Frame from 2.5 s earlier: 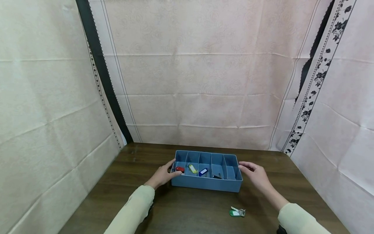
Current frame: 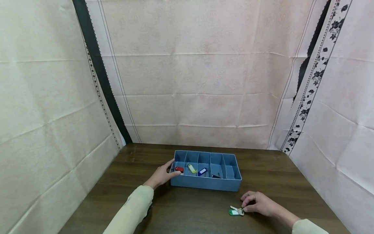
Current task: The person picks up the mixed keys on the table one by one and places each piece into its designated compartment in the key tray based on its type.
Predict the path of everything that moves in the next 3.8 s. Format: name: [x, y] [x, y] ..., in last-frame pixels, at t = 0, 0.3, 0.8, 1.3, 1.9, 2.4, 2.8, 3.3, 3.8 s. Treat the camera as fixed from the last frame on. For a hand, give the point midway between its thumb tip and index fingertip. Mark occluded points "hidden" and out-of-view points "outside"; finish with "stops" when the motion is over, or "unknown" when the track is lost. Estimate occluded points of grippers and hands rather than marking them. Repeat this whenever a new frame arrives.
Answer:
key with green tag: [237, 211] [236, 211] [236, 210] [240, 206] [249, 188] [245, 180] [243, 172] [237, 163] [231, 162]
right hand: [242, 208] [242, 208] [242, 207] [244, 199] [247, 184] [245, 174] [243, 164] [237, 155] [233, 154]

